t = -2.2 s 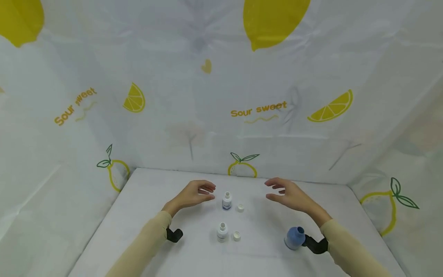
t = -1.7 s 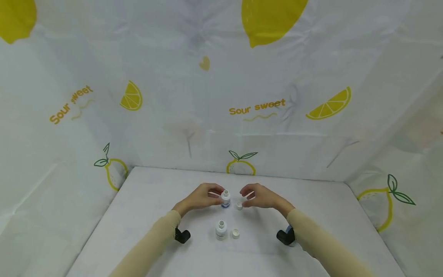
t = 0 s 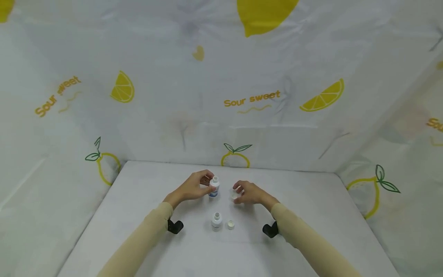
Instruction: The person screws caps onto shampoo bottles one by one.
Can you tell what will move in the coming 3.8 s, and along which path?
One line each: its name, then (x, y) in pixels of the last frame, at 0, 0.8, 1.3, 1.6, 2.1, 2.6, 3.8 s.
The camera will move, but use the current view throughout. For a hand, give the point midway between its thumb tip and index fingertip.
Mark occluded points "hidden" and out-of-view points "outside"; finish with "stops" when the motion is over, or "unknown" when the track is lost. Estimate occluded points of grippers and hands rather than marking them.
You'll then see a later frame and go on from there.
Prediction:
small white screw cap: (235, 195) (233, 191) (229, 182) (227, 182) stops
right hand: (238, 196) (238, 195) (233, 185) (230, 184) (230, 181) (229, 182) (231, 186)

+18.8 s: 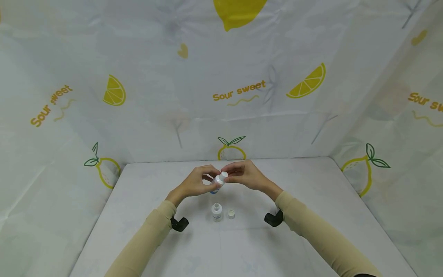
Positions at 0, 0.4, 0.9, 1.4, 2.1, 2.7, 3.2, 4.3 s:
left hand: (227, 183) (227, 182) (228, 183) (226, 184) (218, 188) (222, 212) stops
right hand: (228, 177) (229, 177) (229, 177) (237, 178) (242, 187) (240, 197) (242, 203) (234, 210)

